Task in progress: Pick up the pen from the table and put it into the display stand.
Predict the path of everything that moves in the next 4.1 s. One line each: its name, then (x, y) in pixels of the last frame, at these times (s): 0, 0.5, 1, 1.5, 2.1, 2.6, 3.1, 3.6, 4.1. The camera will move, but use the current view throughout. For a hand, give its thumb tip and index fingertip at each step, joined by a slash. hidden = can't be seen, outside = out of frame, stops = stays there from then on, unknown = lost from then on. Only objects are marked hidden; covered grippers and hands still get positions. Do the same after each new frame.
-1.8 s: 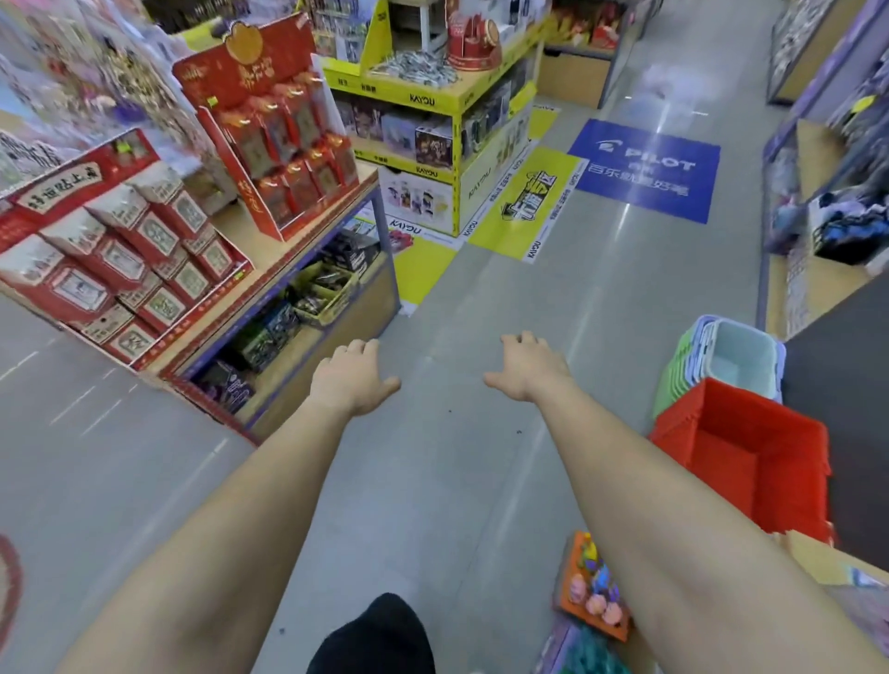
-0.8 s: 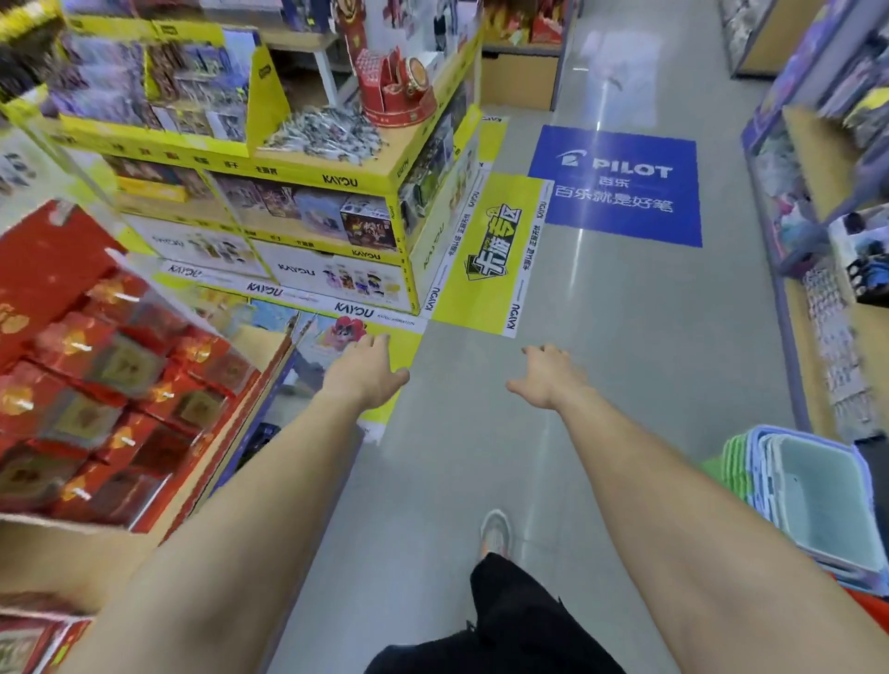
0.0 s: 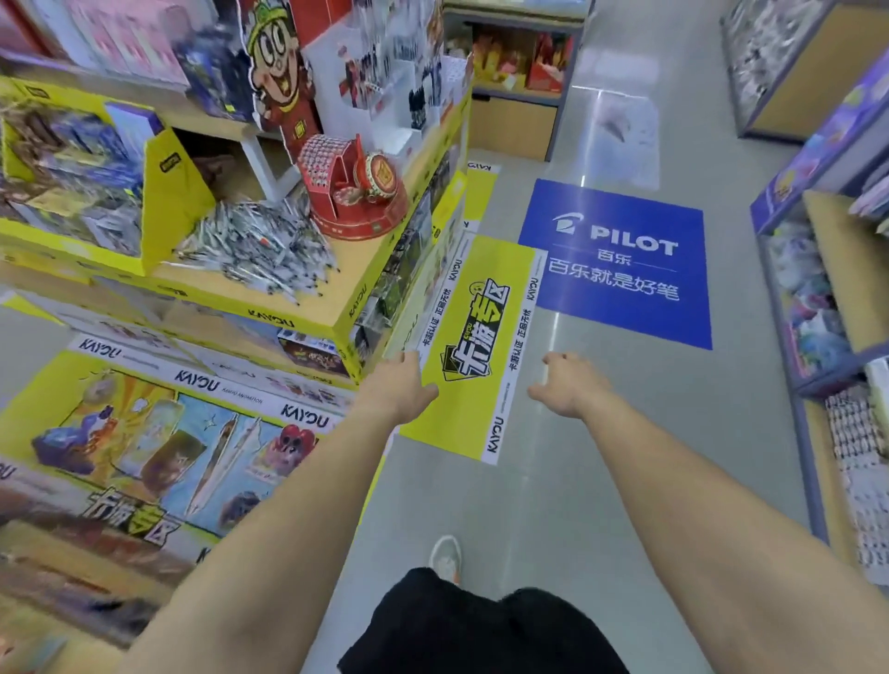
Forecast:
left hand: (433, 383)/(411, 357) (486, 237)/(466, 220) (472, 152)/(450, 145) (390, 122)/(359, 118) (326, 187)/(290, 198) (278, 259)/(248, 277) (277, 271)/(248, 287) (280, 264)/(245, 280) (271, 265)/(247, 284)
right hand: (530, 388)/(548, 362) (559, 243)/(571, 235) (520, 146)/(523, 139) (414, 107)/(405, 101) (346, 154)/(320, 149) (300, 227)/(282, 222) (299, 255)/(298, 257) (291, 262)/(282, 241) (284, 257)/(270, 249)

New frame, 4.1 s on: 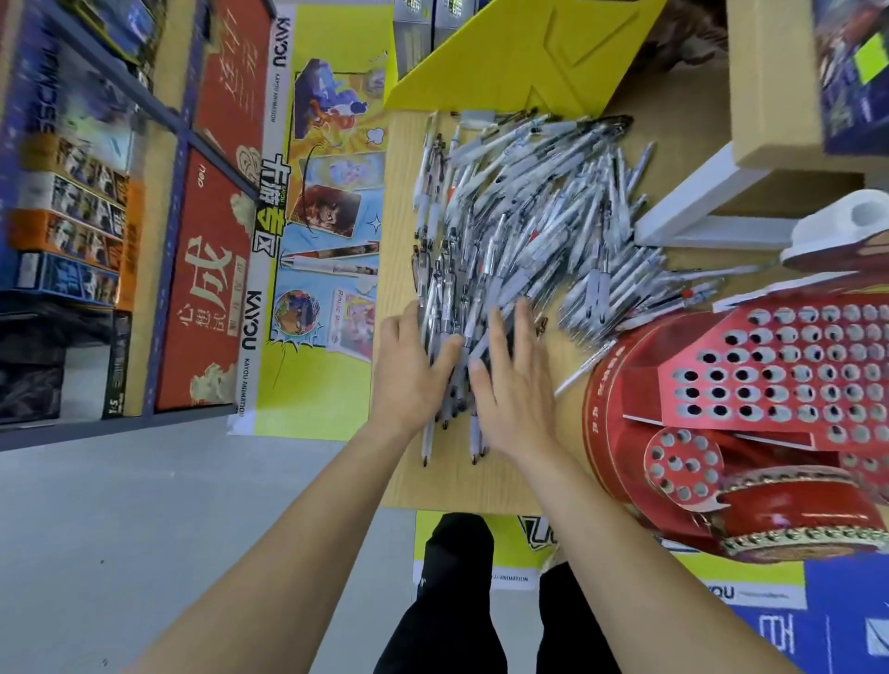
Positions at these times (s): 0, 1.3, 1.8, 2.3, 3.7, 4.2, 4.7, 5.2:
bunch of grey gel pens: (442, 359) (416, 340) (408, 352) (415, 358) (509, 424) (660, 437) (749, 475) (762, 506)
grey gel pen with dark clip: hidden hidden hidden hidden (727, 373) outside outside outside
left hand: (454, 335)/(411, 300) (427, 347)/(417, 328) (419, 365)/(407, 339) (433, 369)/(426, 344) (537, 446)/(525, 428) (709, 477)/(656, 433) (780, 509)/(766, 492) (807, 526)/(794, 516)
right hand: (476, 357)/(499, 306) (475, 349)/(490, 297) (481, 366)/(475, 328) (449, 314)/(454, 279) (773, 362)/(734, 331) outside outside outside

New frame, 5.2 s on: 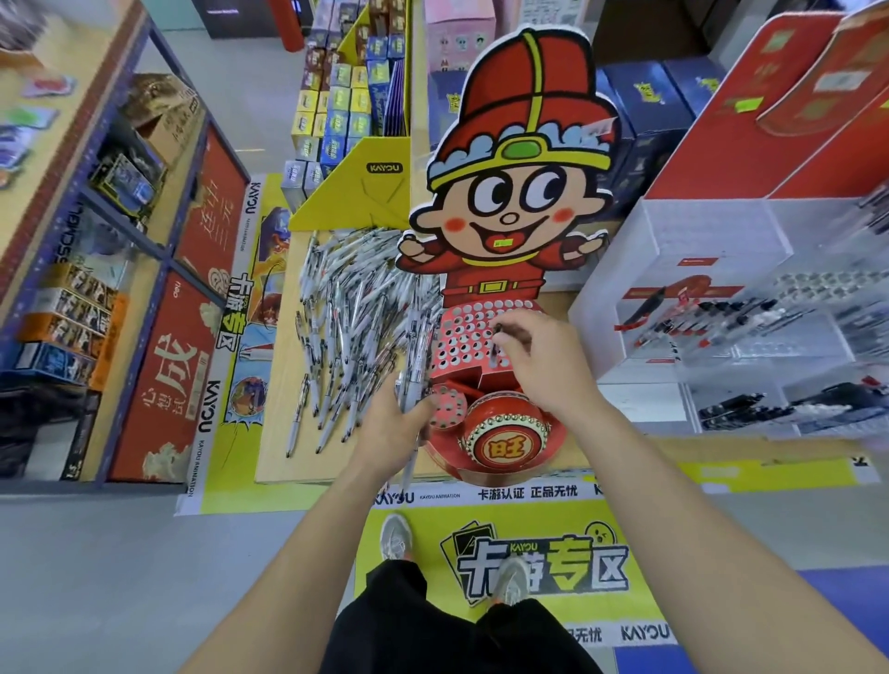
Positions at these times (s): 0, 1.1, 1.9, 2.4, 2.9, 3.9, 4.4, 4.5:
bunch of grey gel pens: (414, 382) (442, 365) (431, 376) (429, 381) (420, 380) (422, 384) stops
grey gel pen with dark clip: hidden (461, 324) (537, 319) (531, 337) (514, 344) stops
left hand: (439, 392)/(431, 387) (467, 383)/(456, 379) (456, 386)/(434, 379) (456, 391)/(433, 401) (450, 389)/(434, 398) (451, 390)/(433, 401) (456, 389)/(442, 388) (457, 388)/(443, 385)
right hand: (500, 334)/(490, 321) (464, 305)/(478, 294) (542, 305)/(554, 296) (536, 327)/(542, 313) (514, 346)/(514, 326) (511, 336)/(505, 330) (508, 341)/(505, 336) (507, 342)/(505, 339)

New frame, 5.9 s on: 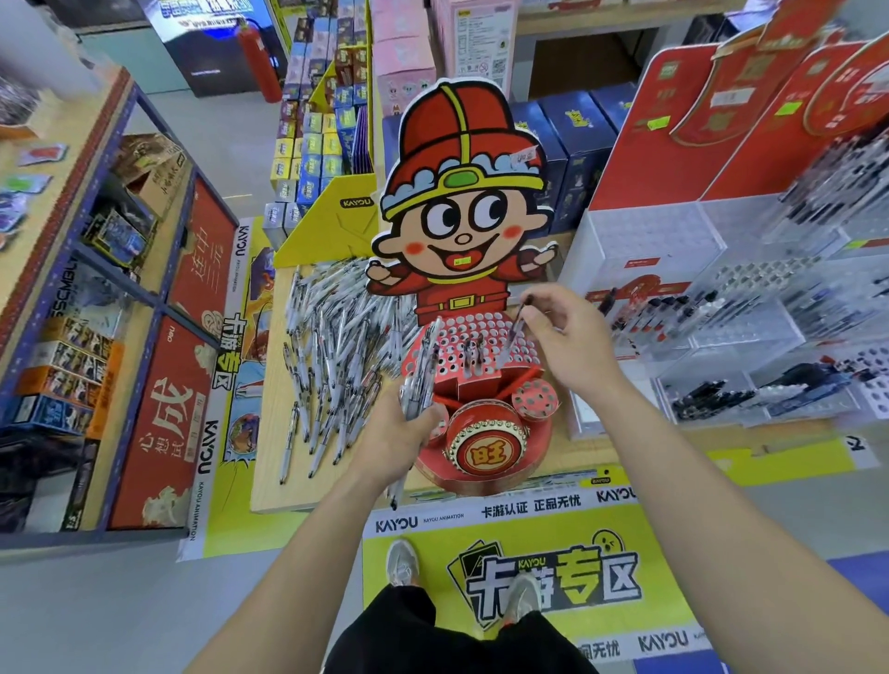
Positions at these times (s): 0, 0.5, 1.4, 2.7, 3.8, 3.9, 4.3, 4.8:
bunch of grey gel pens: (415, 391) (413, 390) (409, 391) (411, 393) (648, 361) (726, 374) (884, 378) (877, 359)
grey gel pen with dark clip: (514, 331) (495, 346) (489, 354) hidden hidden hidden hidden hidden
white gel pen: hidden hidden hidden (426, 347) (798, 332) (882, 353) outside outside
left hand: (445, 403)/(437, 390) (441, 396)/(428, 385) (434, 394)/(414, 377) (441, 403)/(433, 398) (676, 374)/(659, 384) (753, 389)/(732, 399) outside outside/(888, 366)
right hand: (527, 310)/(518, 299) (508, 334)/(492, 323) (499, 348)/(486, 337) (430, 313)/(434, 309) (827, 295)/(843, 279) outside outside outside

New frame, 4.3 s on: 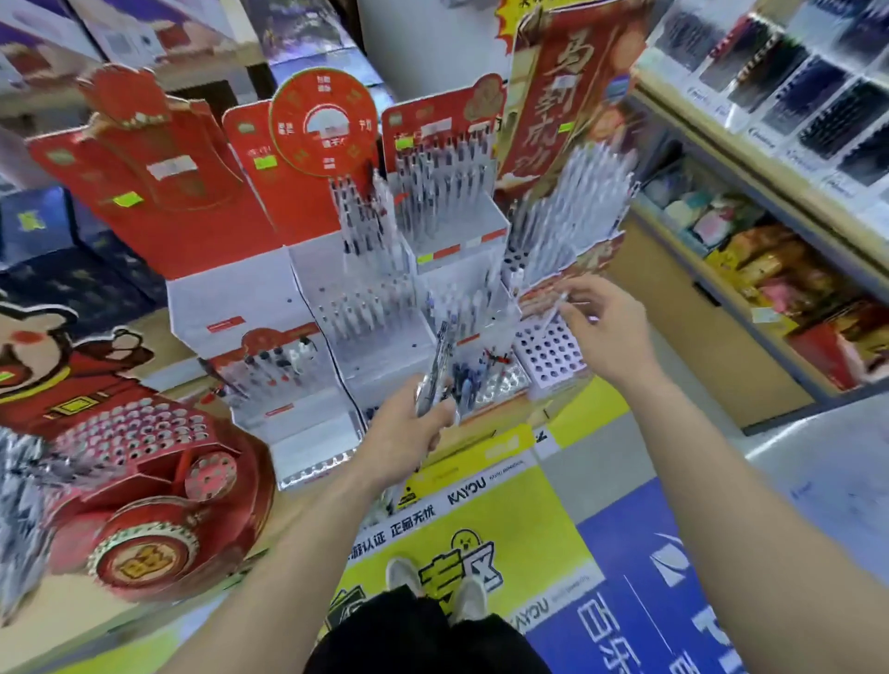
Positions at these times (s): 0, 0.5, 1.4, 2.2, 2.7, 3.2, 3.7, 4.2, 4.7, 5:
bunch of grey gel pens: (432, 386) (470, 356) (489, 380) (514, 361) (481, 370) (337, 403) (80, 523) outside outside outside
white gel pen: (550, 314) (540, 306) (532, 318) hidden hidden hidden hidden hidden hidden hidden
grey gel pen with dark clip: hidden hidden hidden (524, 332) (538, 292) (342, 360) (50, 463) (26, 455) (23, 456) (30, 456)
left hand: (452, 400)/(449, 395) (488, 359)/(484, 359) (506, 382)/(505, 367) (531, 358)/(531, 359) (494, 366)/(501, 359) (368, 389)/(363, 394) (122, 498)/(115, 511) outside (4, 565)/(5, 576) (10, 560)/(16, 573)
right hand: (563, 303)/(559, 295) (549, 298)/(541, 291) (538, 313)/(525, 303) (517, 332)/(513, 319) (528, 280)/(529, 263) (337, 336)/(324, 329) (81, 412)/(65, 405) (62, 424)/(48, 413) (57, 430)/(47, 418) (59, 432)/(47, 423)

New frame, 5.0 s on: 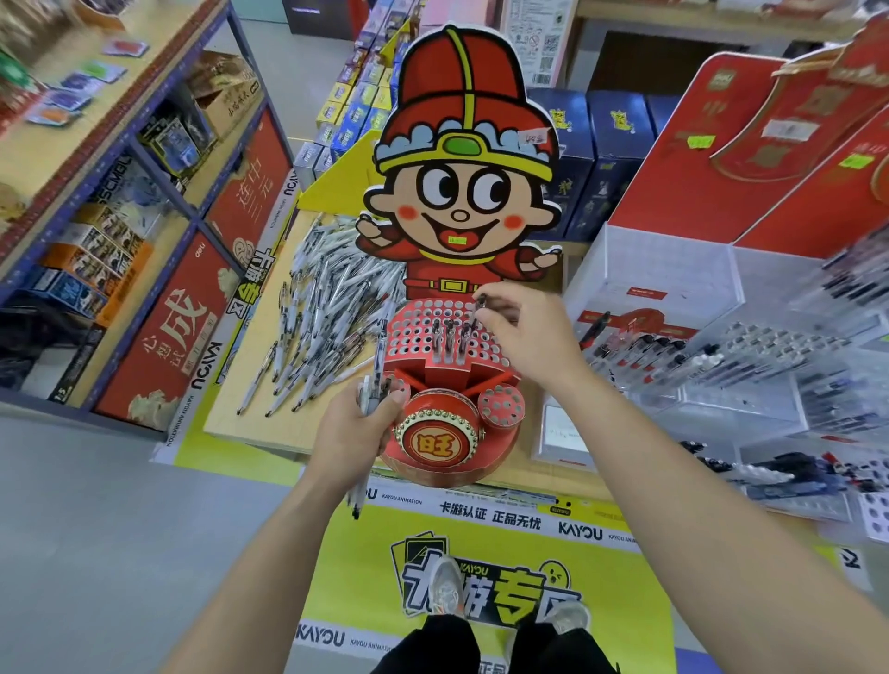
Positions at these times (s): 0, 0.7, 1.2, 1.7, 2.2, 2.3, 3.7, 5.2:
bunch of grey gel pens: (369, 397) (370, 392) (381, 377) (424, 380) (374, 390) (372, 387) (359, 371) (391, 361)
grey gel pen with dark clip: hidden hidden hidden (437, 340) (472, 274) (467, 270) (450, 322) hidden
left hand: (401, 390)/(396, 402) (400, 380)/(394, 399) (407, 371)/(410, 388) (452, 374)/(445, 384) (396, 374)/(404, 377) (388, 376)/(398, 374) (372, 346)/(383, 347) (411, 346)/(424, 359)
right hand: (480, 311)/(472, 297) (467, 313)/(461, 309) (485, 297)/(474, 286) (427, 317)/(446, 305) (484, 235)/(484, 225) (484, 233)/(486, 225) (451, 306)/(448, 310) (435, 288)/(445, 281)

